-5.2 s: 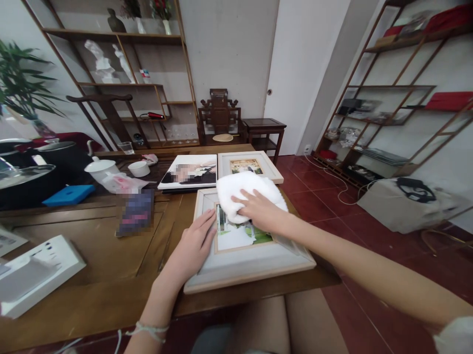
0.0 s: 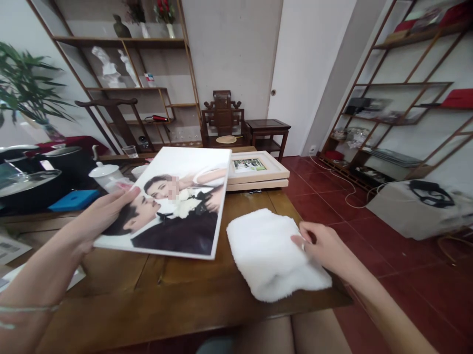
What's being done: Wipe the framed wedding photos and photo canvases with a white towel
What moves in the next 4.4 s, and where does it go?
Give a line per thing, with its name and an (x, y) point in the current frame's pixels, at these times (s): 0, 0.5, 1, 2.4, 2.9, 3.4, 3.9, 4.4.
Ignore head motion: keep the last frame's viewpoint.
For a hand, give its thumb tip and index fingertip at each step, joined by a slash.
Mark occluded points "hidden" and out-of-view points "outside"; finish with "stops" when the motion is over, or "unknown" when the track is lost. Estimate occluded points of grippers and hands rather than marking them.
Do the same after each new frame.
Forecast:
white towel: (273, 254) (289, 258) (302, 261) (304, 253) (324, 235) (349, 213) (290, 205) (280, 222)
white wedding portrait canvas: (174, 202) hidden hidden hidden (209, 254) (227, 248) (237, 240) (235, 234)
right hand: (296, 240)/(314, 245) (314, 240)/(324, 244) (321, 242)/(329, 245) (316, 284)/(282, 257) unknown

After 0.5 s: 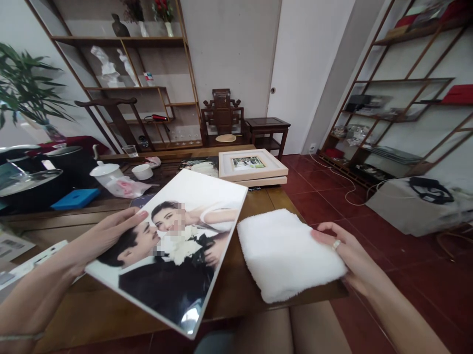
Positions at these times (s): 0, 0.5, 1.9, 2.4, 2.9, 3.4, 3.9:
white towel: (287, 253) (299, 255) (301, 248) (320, 230) (344, 208) (288, 201) (278, 219)
white wedding portrait canvas: hidden hidden hidden (207, 251) (225, 246) (236, 238) (235, 234)
right hand: (311, 234)/(320, 238) (317, 237)/(326, 239) (312, 277)/(279, 251) unknown

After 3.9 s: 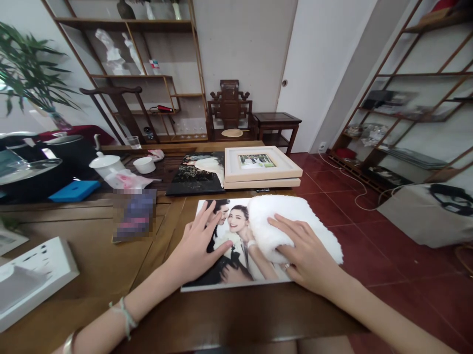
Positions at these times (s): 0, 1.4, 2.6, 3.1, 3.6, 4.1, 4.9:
white towel: (290, 226) (283, 210) (280, 215) (274, 216) (280, 233) (270, 211) (259, 226)
left hand: (229, 244)/(226, 214) (220, 237)/(219, 216) (218, 235)/(218, 215) (212, 233)/(219, 216) stops
right hand: (292, 259)/(280, 259) (279, 233)/(264, 228) (277, 241)/(265, 239) (269, 245)/(258, 240) (270, 274)/(260, 269) (256, 239)/(249, 232) (242, 264)/(234, 254)

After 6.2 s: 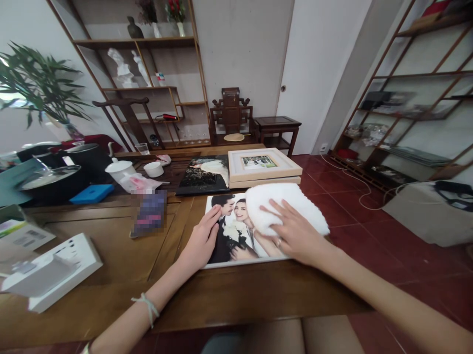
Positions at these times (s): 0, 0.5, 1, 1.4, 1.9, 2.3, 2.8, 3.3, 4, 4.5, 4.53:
white towel: (285, 208) (288, 213) (299, 245) (273, 200) (236, 194) (287, 197) (252, 218) (288, 226) (293, 245) (281, 195) (282, 195)
right hand: (273, 237)/(267, 235) (284, 241)/(274, 241) (294, 286)/(285, 288) (260, 216)/(253, 214) (225, 202)/(224, 207) (280, 206)/(274, 207) (239, 256)/(231, 251) (280, 257)/(273, 255) (295, 283)/(277, 282) (273, 211)/(265, 207) (273, 212)/(265, 208)

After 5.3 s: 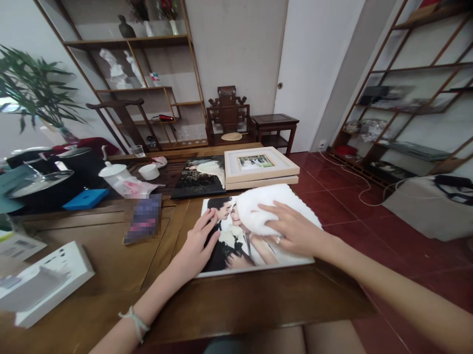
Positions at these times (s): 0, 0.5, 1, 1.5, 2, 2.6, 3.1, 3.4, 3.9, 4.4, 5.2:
white towel: (275, 209) (282, 226) (274, 214) (284, 231) (269, 211) (271, 261) (252, 201) (263, 250) (246, 202) (264, 252) (246, 246)
white wedding portrait canvas: (246, 235) (243, 235) (245, 236) (242, 234) (245, 236) (244, 218) (248, 235) (243, 214) (247, 235) (243, 214) (249, 225)
left hand: (218, 232)/(221, 215) (218, 232)/(221, 215) (219, 231)/(222, 215) (219, 231)/(221, 215) (217, 231)/(222, 214) (214, 228)/(219, 213) (214, 229)/(220, 214) (212, 228)/(219, 213) (212, 229)/(219, 213) (212, 229)/(219, 213) (207, 223)/(215, 210)
right hand: (273, 236)/(262, 232) (279, 260)/(267, 260) (270, 245)/(259, 241) (279, 268)/(268, 267) (262, 239)/(252, 235) (261, 314)/(256, 303) (240, 225)/(231, 219) (244, 301)/(243, 293) (237, 225)/(227, 222) (245, 301)/(240, 292) (245, 295)/(238, 293)

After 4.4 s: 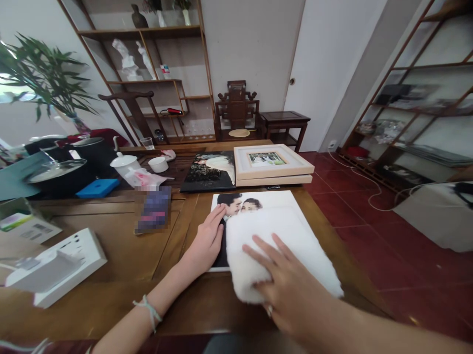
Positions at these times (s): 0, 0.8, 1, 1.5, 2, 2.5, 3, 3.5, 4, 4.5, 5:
white towel: (277, 252) (257, 244) (278, 262) (296, 201) (309, 244) (282, 203) (290, 253) (259, 205) (258, 195) (299, 205) (303, 232)
white wedding portrait canvas: (255, 211) (261, 223) (255, 218) (258, 232) (253, 229) (259, 234) (256, 216) (259, 235) (259, 233) (259, 232) (255, 231)
left hand: (223, 225)/(230, 209) (220, 219)/(227, 205) (226, 222)/(231, 209) (232, 229)/(234, 213) stops
right hand: (257, 300)/(251, 289) (257, 294)/(249, 290) (292, 318)/(266, 311) (291, 223)/(283, 221) (310, 286)/(297, 286) (278, 228)/(267, 224) (277, 304)/(274, 295) (245, 227)/(239, 222) (244, 205)/(243, 208) (288, 223)/(283, 225) (298, 269)/(295, 269)

